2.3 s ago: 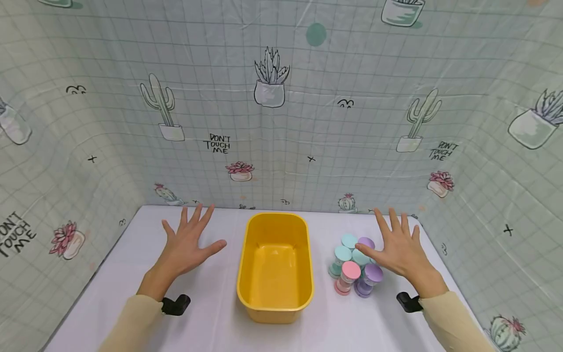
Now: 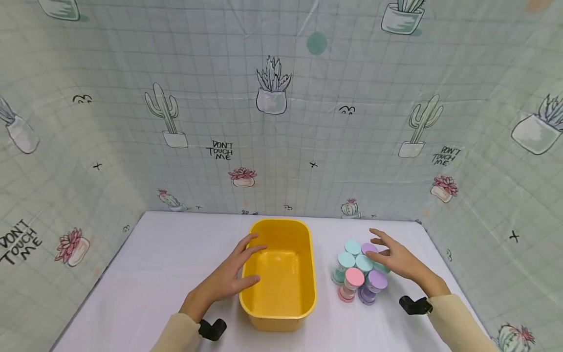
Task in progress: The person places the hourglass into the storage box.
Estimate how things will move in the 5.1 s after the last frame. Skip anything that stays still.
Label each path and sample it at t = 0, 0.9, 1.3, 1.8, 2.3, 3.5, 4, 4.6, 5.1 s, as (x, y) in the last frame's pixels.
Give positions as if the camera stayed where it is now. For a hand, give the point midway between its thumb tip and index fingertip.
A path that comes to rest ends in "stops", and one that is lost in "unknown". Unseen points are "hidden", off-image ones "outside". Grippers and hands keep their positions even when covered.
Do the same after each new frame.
purple hourglass: (369, 249) (369, 249) (369, 248) (371, 242) (371, 224) (288, 230) (277, 239) (270, 247) (268, 250)
right hand: (367, 239) (362, 248) (364, 248) (368, 238) (371, 217) (288, 222) (276, 233) (270, 241) (268, 243)

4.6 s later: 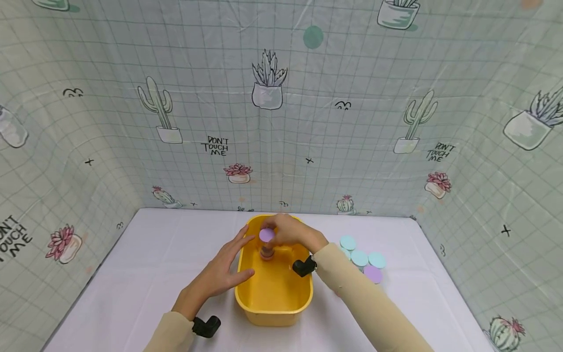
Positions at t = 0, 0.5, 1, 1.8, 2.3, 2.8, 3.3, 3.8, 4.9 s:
right hand: (266, 238) (264, 240) (264, 238) (272, 233) (314, 214) (342, 228) (345, 235) (343, 240) (345, 240)

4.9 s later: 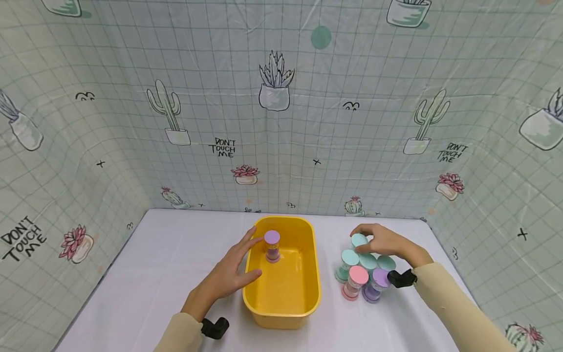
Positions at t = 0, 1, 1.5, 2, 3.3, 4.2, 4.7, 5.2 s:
mint green hourglass: (358, 242) (341, 217) (319, 209) (298, 219) (288, 243) stops
right hand: (353, 242) (339, 210) (318, 201) (296, 212) (287, 240) (288, 242) (291, 238) (308, 214)

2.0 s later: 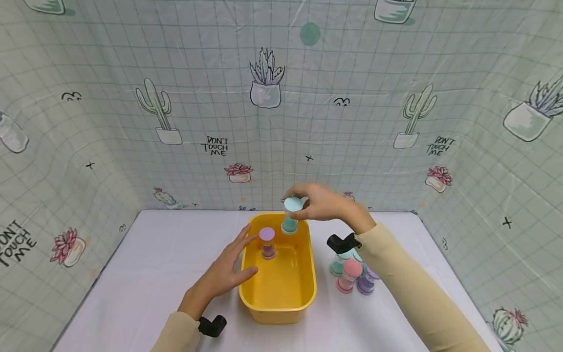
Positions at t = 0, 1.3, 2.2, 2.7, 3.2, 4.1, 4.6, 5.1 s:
mint green hourglass: (291, 215) (283, 239) (283, 241) (286, 242) stops
right hand: (289, 208) (281, 236) (283, 238) (285, 234) (302, 210) (330, 246) (336, 253) (331, 249)

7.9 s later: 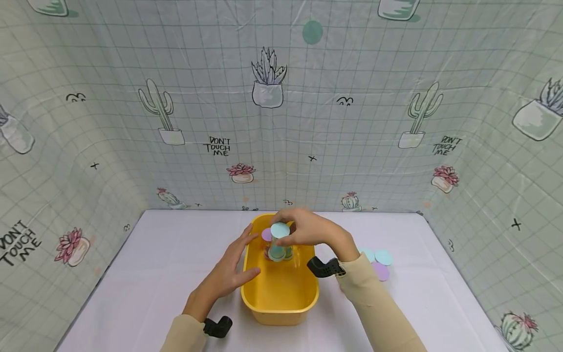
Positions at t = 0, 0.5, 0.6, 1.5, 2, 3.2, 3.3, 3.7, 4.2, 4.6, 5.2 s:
mint green hourglass: (279, 242) (271, 254) (270, 256) stops
right hand: (276, 235) (268, 249) (267, 251) (268, 258) (268, 256) (270, 249) (270, 244) (304, 225) (351, 240) (372, 253) (381, 258)

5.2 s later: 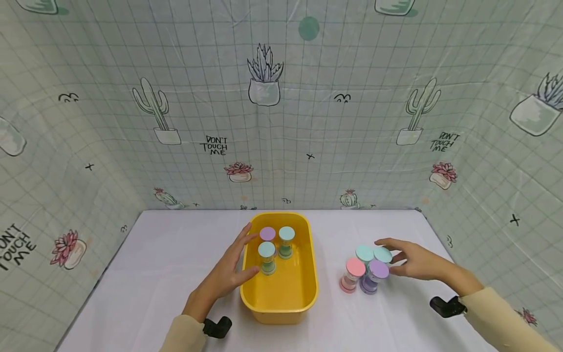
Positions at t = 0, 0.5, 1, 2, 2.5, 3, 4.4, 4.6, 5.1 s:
mint green hourglass: (382, 256) (382, 256) (385, 255) (390, 221) (334, 222) (303, 227) (283, 258) stops
right hand: (380, 255) (376, 256) (380, 254) (389, 212) (333, 214) (301, 221) (284, 255) stops

